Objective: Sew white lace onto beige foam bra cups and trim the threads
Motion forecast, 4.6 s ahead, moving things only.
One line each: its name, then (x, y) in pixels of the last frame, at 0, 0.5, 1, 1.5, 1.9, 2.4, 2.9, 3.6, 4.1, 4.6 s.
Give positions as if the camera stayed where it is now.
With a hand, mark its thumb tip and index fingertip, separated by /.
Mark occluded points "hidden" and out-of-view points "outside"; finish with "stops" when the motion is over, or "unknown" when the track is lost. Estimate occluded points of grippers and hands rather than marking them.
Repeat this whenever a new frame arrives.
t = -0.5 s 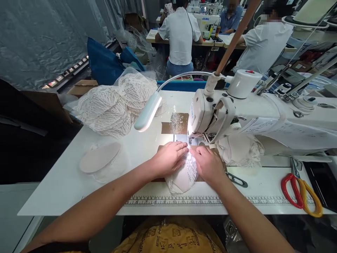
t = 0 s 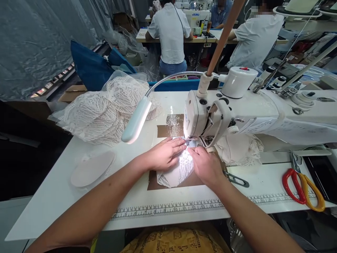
beige foam bra cup with white lace: (175, 167) (175, 159) (175, 162) (175, 158) (175, 158) (175, 157) (175, 156) (172, 142) (171, 137) (176, 161)
left hand: (177, 159)/(188, 148) (181, 162)/(179, 166) (179, 165)/(182, 166) (179, 168)/(188, 165) (179, 168)/(190, 164) (178, 168)/(189, 160) (178, 165)/(188, 158) (179, 153)/(189, 151) (178, 147)/(187, 143) (180, 159)/(180, 156)
right hand: (196, 155)/(189, 149) (201, 158)/(192, 155) (198, 170)/(190, 170) (203, 174)/(190, 170) (203, 171)/(190, 166) (204, 172)/(190, 167) (202, 170)/(191, 167) (200, 159)/(188, 152) (199, 156)/(188, 148) (199, 155)/(189, 150)

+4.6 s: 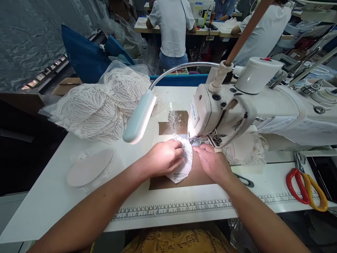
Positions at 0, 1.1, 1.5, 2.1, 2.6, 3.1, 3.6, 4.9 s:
beige foam bra cup with white lace: (179, 160) (180, 155) (178, 150) (176, 142) (174, 139) (173, 140) (174, 141) (176, 139)
left hand: (183, 158)/(182, 155) (185, 157)/(189, 153) (181, 156)/(190, 151) (183, 153)/(191, 148) (183, 155)/(186, 149) (183, 164)/(186, 167) (183, 155)/(191, 150) (185, 157)/(191, 153)
right hand: (203, 153)/(192, 148) (200, 155)/(191, 148) (199, 155)/(190, 148) (201, 156)/(190, 151) (201, 154)/(192, 146) (197, 158)/(189, 154) (201, 157)/(190, 150) (202, 160)/(191, 156)

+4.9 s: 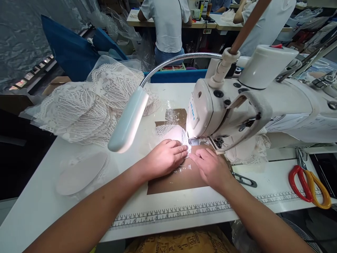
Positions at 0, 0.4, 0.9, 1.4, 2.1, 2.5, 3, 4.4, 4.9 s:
beige foam bra cup with white lace: (174, 139) (170, 133) (168, 128) (160, 128) (154, 128) stops
beige foam bra cup with white lace: (82, 174) (82, 174) (82, 174) (82, 174) (96, 196) (180, 183) (183, 170) (175, 167) (175, 167)
left hand: (184, 159)/(190, 153) (183, 152)/(187, 146) (180, 146)/(182, 137) (174, 143)/(174, 130) (85, 193)/(84, 194) (179, 170)/(184, 156) (183, 153)/(186, 151) (188, 154)/(185, 156) (187, 152)/(186, 154)
right hand: (202, 161)/(190, 157) (200, 155)/(189, 147) (200, 155)/(188, 148) (198, 155)/(189, 150) (198, 159)/(191, 153) (197, 168)/(192, 169) (195, 162)/(191, 159) (198, 154)/(193, 155) (195, 155)/(189, 155)

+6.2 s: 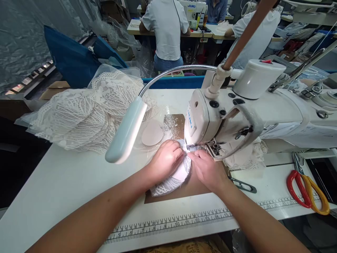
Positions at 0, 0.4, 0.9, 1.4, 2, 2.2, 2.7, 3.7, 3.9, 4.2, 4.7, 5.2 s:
beige foam bra cup with white lace: (173, 172) (173, 172) (172, 170) (172, 169) (174, 165) (174, 161) (173, 156) (172, 151) (171, 151) (172, 150) (172, 151) (171, 147)
left hand: (185, 154)/(182, 158) (185, 153)/(184, 157) (184, 161)/(189, 159) (182, 163)/(190, 161) (182, 161)/(191, 157) (180, 160)/(190, 155) (181, 158)/(188, 152) (180, 160)/(175, 163) (181, 161)/(177, 162) (180, 163)/(186, 157) (178, 168)/(189, 161) (180, 165)/(187, 154)
right hand: (197, 160)/(188, 153) (197, 160)/(187, 152) (199, 164)/(187, 162) (198, 163)/(188, 156) (198, 160)/(188, 153) (198, 161)/(188, 154) (198, 162)/(188, 155) (201, 163)/(188, 156) (201, 164)/(186, 159) (200, 164)/(187, 158) (202, 166)/(188, 159) (200, 164)/(188, 156)

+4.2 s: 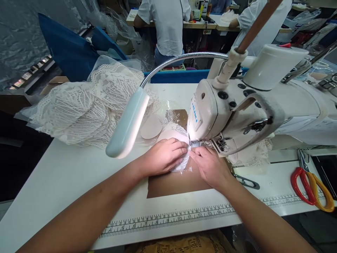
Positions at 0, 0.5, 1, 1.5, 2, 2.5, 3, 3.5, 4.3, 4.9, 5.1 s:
beige foam bra cup with white lace: (174, 146) (174, 147) (173, 143) (173, 143) (173, 143) (173, 142) (173, 143) (172, 139) (170, 137) (172, 155) (172, 155)
left hand: (183, 159)/(188, 153) (180, 164)/(191, 157) (182, 161)/(189, 150) (177, 161)/(188, 163) (181, 165)/(190, 165) (182, 165)/(188, 163) (182, 160)/(189, 153) (181, 156)/(190, 149) (181, 150)/(188, 143) (187, 168)/(181, 170) (187, 165)/(181, 170)
right hand: (202, 160)/(189, 154) (204, 162)/(191, 155) (203, 160)/(191, 152) (204, 168)/(190, 166) (204, 169)/(191, 168) (203, 168)/(190, 166) (203, 168)/(192, 167) (205, 162)/(191, 156) (205, 159)/(191, 149) (204, 159)/(197, 149) (202, 162)/(193, 153)

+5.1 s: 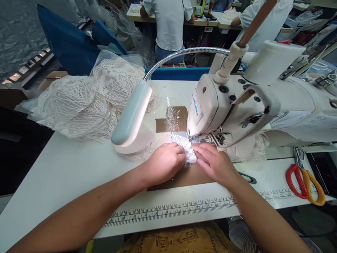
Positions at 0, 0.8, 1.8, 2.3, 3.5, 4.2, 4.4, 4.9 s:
beige foam bra cup with white lace: (172, 150) (170, 149) (168, 141) (167, 137) (174, 177) (172, 185) (172, 188) (172, 191)
small black thread snips: (248, 179) (248, 179) (248, 179) (248, 179) (229, 169) (211, 168) (199, 170) (199, 185)
left hand: (187, 160)/(180, 164) (183, 161)/(192, 155) (179, 150)/(188, 144) (175, 144)/(183, 139) (176, 174)/(182, 152) (177, 169)/(174, 168) (175, 172)/(176, 172) (170, 176)/(173, 183)
right hand: (200, 158)/(192, 148) (197, 163)/(197, 167) (198, 156)/(191, 155) (200, 157)/(189, 148) (242, 181)/(227, 168) (198, 173)/(195, 166) (189, 171)/(188, 170) (191, 179)/(188, 180)

